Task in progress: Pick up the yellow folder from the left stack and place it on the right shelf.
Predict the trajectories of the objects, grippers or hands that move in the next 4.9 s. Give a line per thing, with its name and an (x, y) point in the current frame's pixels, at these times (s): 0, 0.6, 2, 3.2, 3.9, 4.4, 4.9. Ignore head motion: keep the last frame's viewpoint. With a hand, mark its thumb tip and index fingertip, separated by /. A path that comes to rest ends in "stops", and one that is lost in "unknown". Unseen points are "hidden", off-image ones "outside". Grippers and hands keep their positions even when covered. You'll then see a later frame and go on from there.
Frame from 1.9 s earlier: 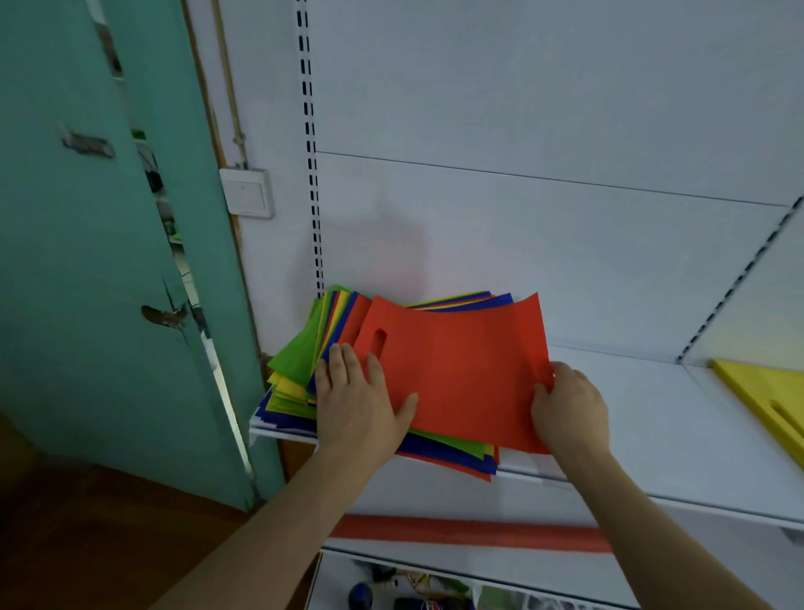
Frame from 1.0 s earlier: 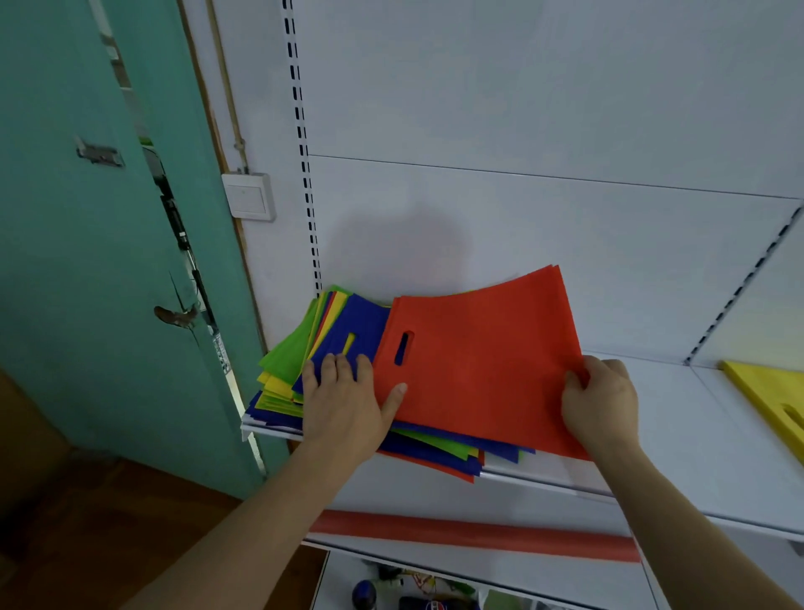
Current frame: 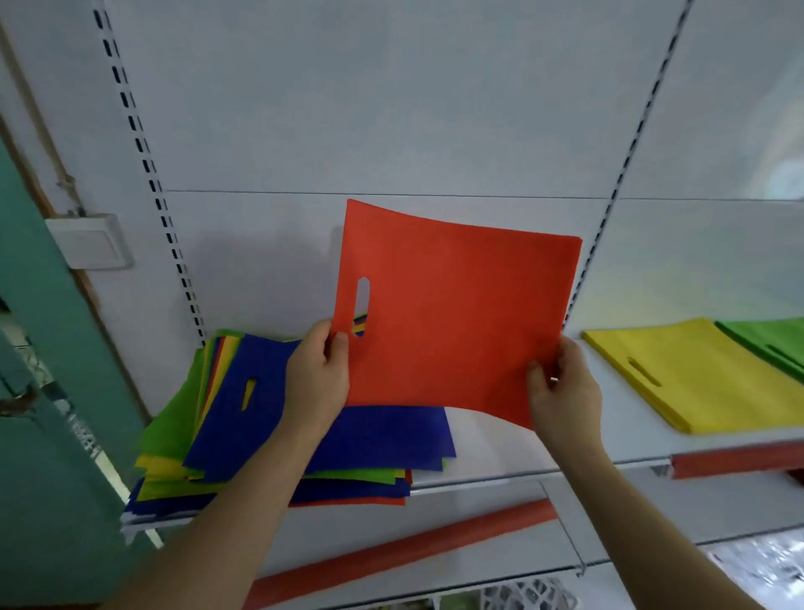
red bag-style folder: (452, 314) outside outside outside outside outside outside
left hand: (339, 333)/(355, 334) (625, 397)/(639, 387) outside outside outside outside outside
right hand: (539, 369)/(544, 343) outside outside outside outside outside outside

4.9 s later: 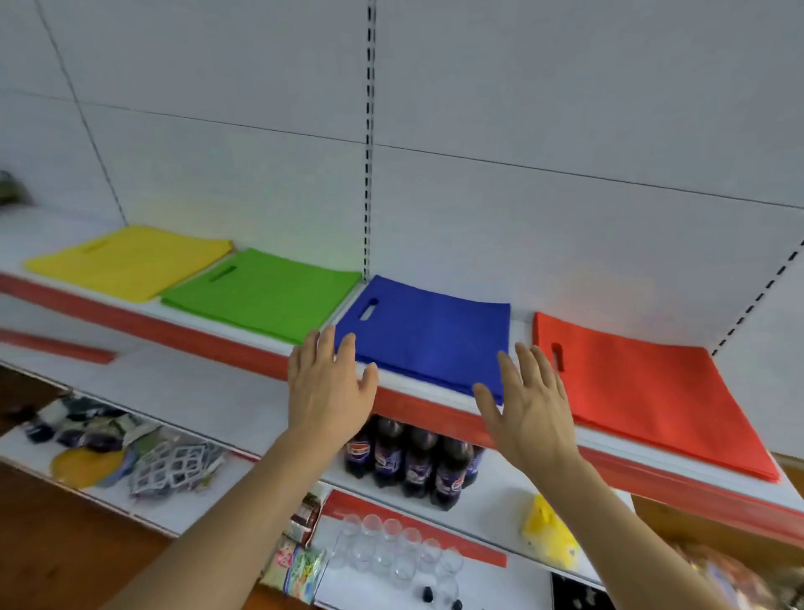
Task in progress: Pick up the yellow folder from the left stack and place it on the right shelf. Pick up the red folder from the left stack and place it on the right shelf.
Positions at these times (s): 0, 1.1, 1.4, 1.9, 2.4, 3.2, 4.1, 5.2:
left hand: (371, 367)/(347, 338) outside outside outside outside outside outside outside
right hand: (481, 385)/(505, 358) (29, 305)/(69, 282) outside outside outside outside outside outside

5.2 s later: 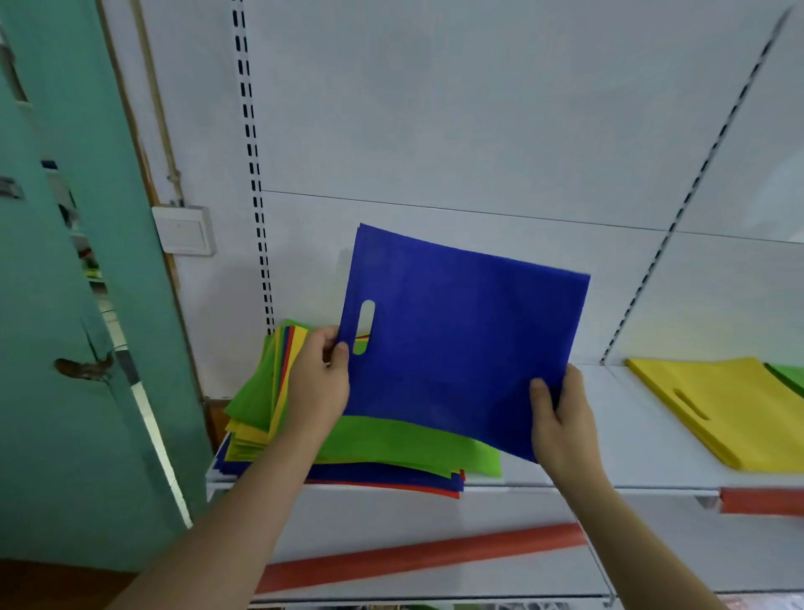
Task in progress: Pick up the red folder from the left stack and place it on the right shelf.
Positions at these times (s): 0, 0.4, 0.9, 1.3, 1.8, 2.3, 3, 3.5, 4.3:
blue bag-style folder: (459, 340) (485, 341) (743, 431) outside outside outside outside outside outside
left hand: (339, 346)/(350, 336) (368, 343)/(376, 338) (600, 395)/(610, 381) outside outside outside outside outside outside
right hand: (540, 386)/(542, 379) (579, 406)/(585, 375) outside outside outside outside outside outside outside

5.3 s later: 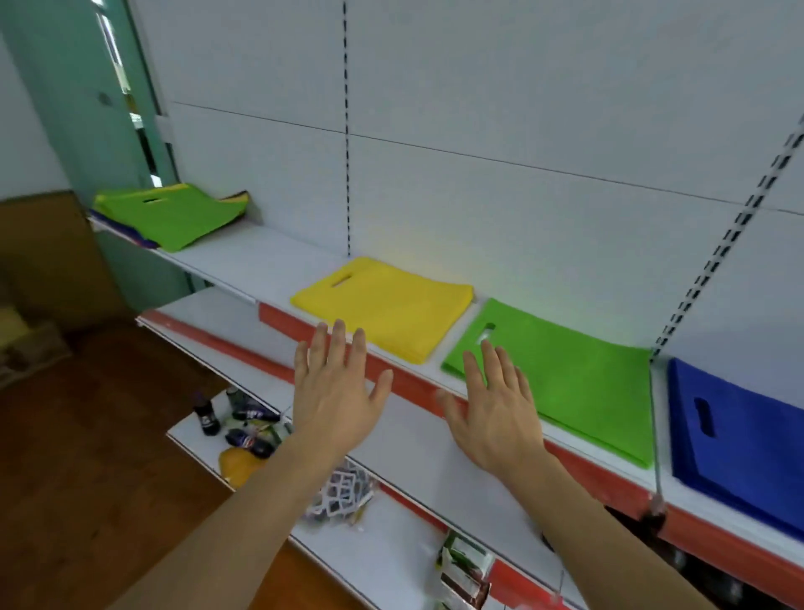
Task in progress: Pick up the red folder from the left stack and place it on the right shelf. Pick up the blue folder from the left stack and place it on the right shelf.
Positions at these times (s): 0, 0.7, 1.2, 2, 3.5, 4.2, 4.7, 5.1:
green bag-style folder: (176, 214) (176, 214) (176, 214) (183, 217) (199, 227) (205, 201) (197, 180) (198, 203)
left hand: (387, 371)/(356, 333) (162, 286)/(136, 270) (103, 248)/(89, 236) (149, 215)/(148, 203) (158, 222)/(169, 215) (170, 194)/(180, 186) (168, 191)/(169, 189) (191, 206)/(198, 182)
right hand: (442, 390)/(470, 355) (213, 285)/(240, 267) (156, 250)/(183, 236) (161, 220)/(195, 218) (235, 249)/(243, 244) (231, 223)/(236, 221) (215, 239)/(207, 233) (202, 265)/(207, 234)

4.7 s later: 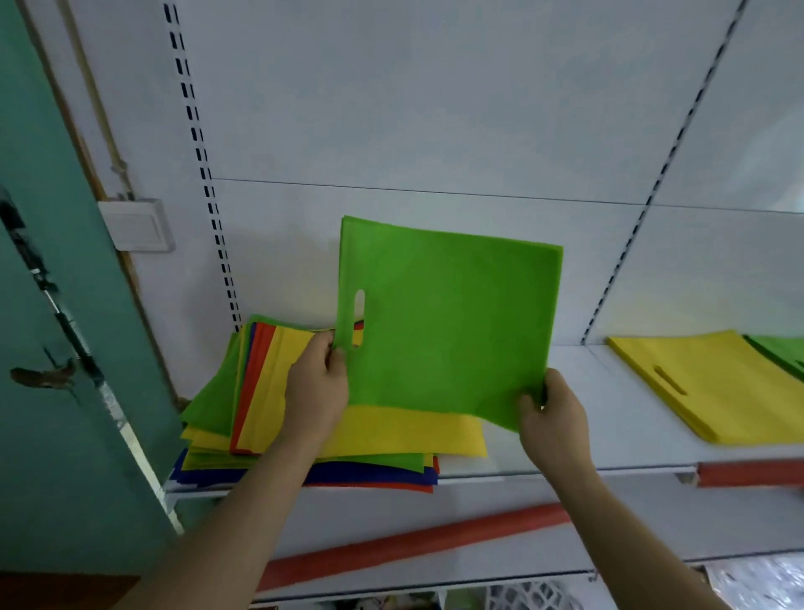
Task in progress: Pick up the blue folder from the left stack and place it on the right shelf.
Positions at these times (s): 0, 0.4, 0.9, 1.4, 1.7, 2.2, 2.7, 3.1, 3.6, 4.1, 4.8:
green bag-style folder: (448, 321) (585, 367) outside outside outside outside outside outside outside stops
left hand: (337, 354)/(348, 349) (460, 367)/(464, 325) (778, 456)/(788, 428) outside outside outside outside/(791, 385) outside/(796, 395) outside outside outside/(737, 579)
right hand: (529, 403)/(531, 401) (716, 468)/(743, 421) outside outside outside outside outside outside outside outside (799, 540)/(731, 477)

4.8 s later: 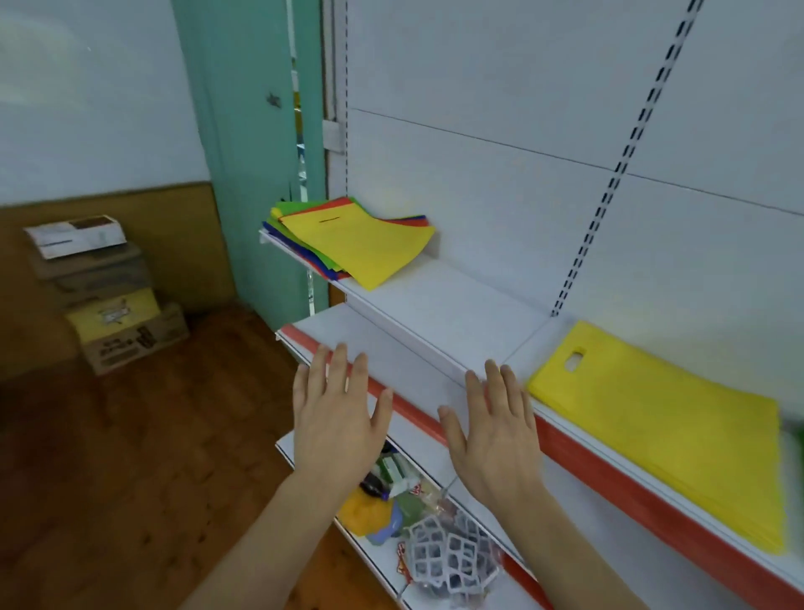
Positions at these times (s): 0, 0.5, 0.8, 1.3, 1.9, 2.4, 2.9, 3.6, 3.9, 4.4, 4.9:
yellow bag-style folder: (361, 240) (361, 240) (361, 240) (351, 237) (380, 256) (376, 258) (387, 235) (412, 217) (439, 251) (558, 410) (641, 420)
left hand: (388, 388)/(363, 354) (308, 298)/(291, 281) (298, 274)/(289, 261) (309, 252)/(312, 242) (334, 245)/(332, 237) (331, 247)/(327, 239) (340, 223)/(344, 218) (339, 205)/(343, 210) (375, 225)/(380, 213) (468, 333)/(482, 330) (538, 358)/(552, 352)
right hand: (448, 408)/(476, 382) (356, 295)/(380, 281) (335, 273)/(360, 262) (332, 264)/(348, 270) (416, 277)/(426, 273) (410, 278)/(421, 270) (406, 244)/(402, 239) (418, 272)/(419, 264) (447, 312)/(463, 293) (592, 567)/(634, 536) (744, 566)/(769, 532)

